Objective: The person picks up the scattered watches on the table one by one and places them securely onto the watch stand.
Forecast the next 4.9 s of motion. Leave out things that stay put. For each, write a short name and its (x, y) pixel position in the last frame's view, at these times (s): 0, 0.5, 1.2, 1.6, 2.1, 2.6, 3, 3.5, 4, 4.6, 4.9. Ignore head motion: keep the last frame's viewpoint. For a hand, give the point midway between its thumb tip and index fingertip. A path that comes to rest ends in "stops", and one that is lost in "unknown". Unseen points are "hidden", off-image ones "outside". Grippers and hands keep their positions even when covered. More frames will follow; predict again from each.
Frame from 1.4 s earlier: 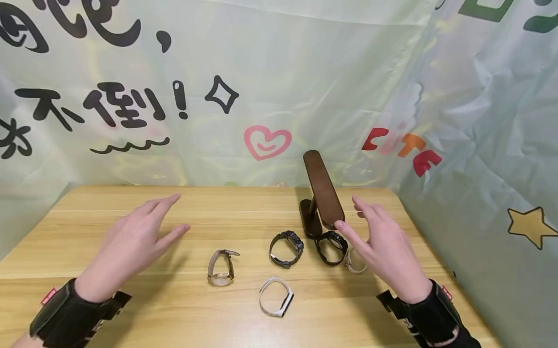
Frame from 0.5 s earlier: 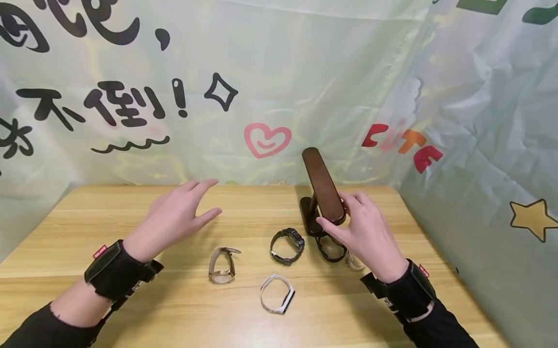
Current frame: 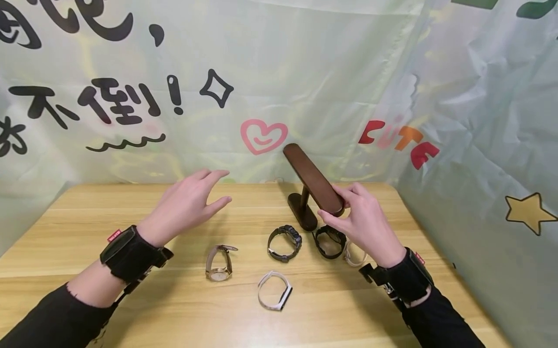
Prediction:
dark wooden T-shaped watch stand: (311, 183) (298, 180) (283, 179) (272, 181) (260, 186) (255, 188) (254, 187) (251, 186) (246, 186) stops
left hand: (232, 186) (233, 183) (232, 173) (228, 170) (228, 169) (224, 171) (218, 174) (212, 179) (205, 181) (199, 181) (199, 181)
right hand: (331, 200) (323, 195) (311, 195) (302, 196) (295, 199) (291, 199) (295, 193) (302, 188) (300, 185) (297, 184) (302, 185)

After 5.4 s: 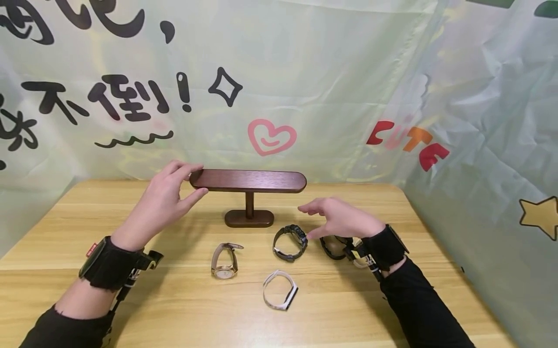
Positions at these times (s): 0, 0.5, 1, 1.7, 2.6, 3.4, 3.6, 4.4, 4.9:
black digital sports watch: (291, 243) (291, 243) (289, 242) (284, 239) (274, 235) (269, 230) (268, 229) (264, 226) (260, 221)
left hand: (208, 179) (211, 182) (222, 188) (243, 206) (266, 233) (268, 235) (267, 233) (262, 229) (257, 225)
right hand: (307, 224) (301, 235) (297, 241) (293, 240) (282, 235) (276, 232) (275, 232) (270, 227) (275, 220)

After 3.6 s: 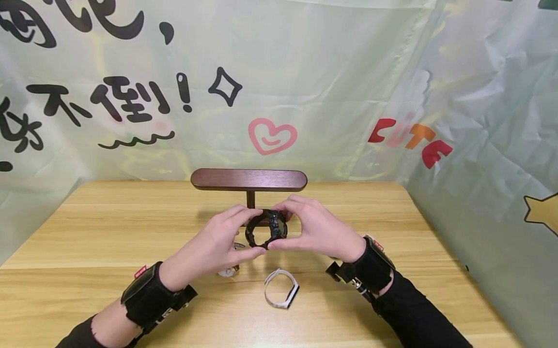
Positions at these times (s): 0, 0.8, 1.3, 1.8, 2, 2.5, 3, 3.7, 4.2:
black digital sports watch: (268, 228) (264, 225) (260, 220) (258, 216) (258, 215) (257, 212) (253, 209) (254, 221) (258, 224)
left hand: (268, 232) (263, 228) (258, 224) (256, 220) (256, 219) (254, 217) (256, 215) (248, 214) (248, 223)

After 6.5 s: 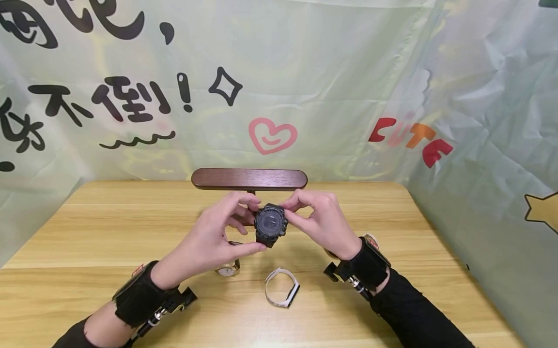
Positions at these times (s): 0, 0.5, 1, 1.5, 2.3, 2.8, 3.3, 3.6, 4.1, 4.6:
black digital sports watch: (270, 224) (271, 228) (269, 228) (260, 218) (241, 202) (224, 188) (213, 180) (208, 177) (200, 172) (189, 171)
left hand: (267, 228) (273, 232) (273, 232) (263, 224) (244, 206) (227, 193) (215, 185) (209, 180) (200, 175) (189, 174)
right hand: (288, 213) (284, 216) (280, 213) (279, 214) (272, 224) (273, 224) (274, 224) (276, 221) (281, 216) (287, 207)

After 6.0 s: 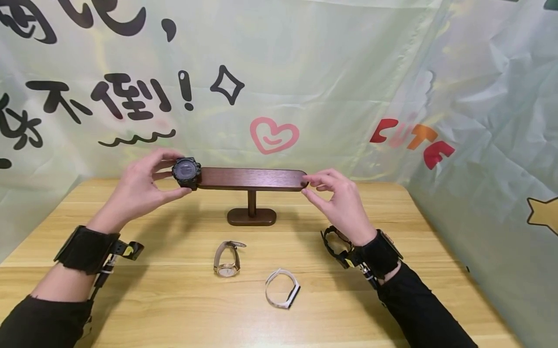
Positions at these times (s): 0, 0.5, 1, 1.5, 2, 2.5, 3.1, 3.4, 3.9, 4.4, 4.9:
black digital sports watch: (187, 172) (191, 175) (196, 176) (204, 178) (211, 179) (222, 179) (234, 179) (238, 179) stops
left hand: (190, 176) (194, 179) (199, 179) (210, 182) (215, 181) (226, 183) (238, 183) (242, 183) stops

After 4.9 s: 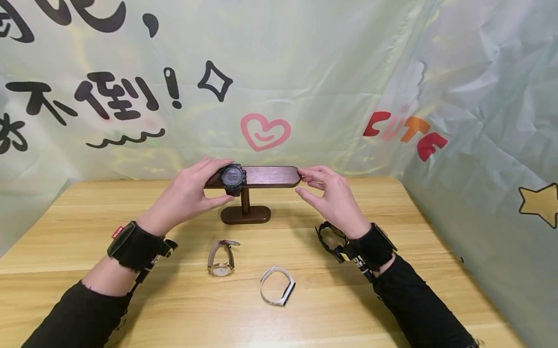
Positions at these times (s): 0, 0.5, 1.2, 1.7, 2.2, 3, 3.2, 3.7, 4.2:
gold watch with white dial and brown strap: (221, 260) (221, 260) (221, 260) (221, 260) (221, 260) (224, 262) (225, 262) (225, 258) (228, 249)
left hand: (237, 181) (229, 185) (217, 225) (224, 255) (232, 266) (231, 270) (231, 269) (231, 261) (234, 254)
right hand: (302, 182) (302, 182) (293, 192) (276, 212) (266, 229) stops

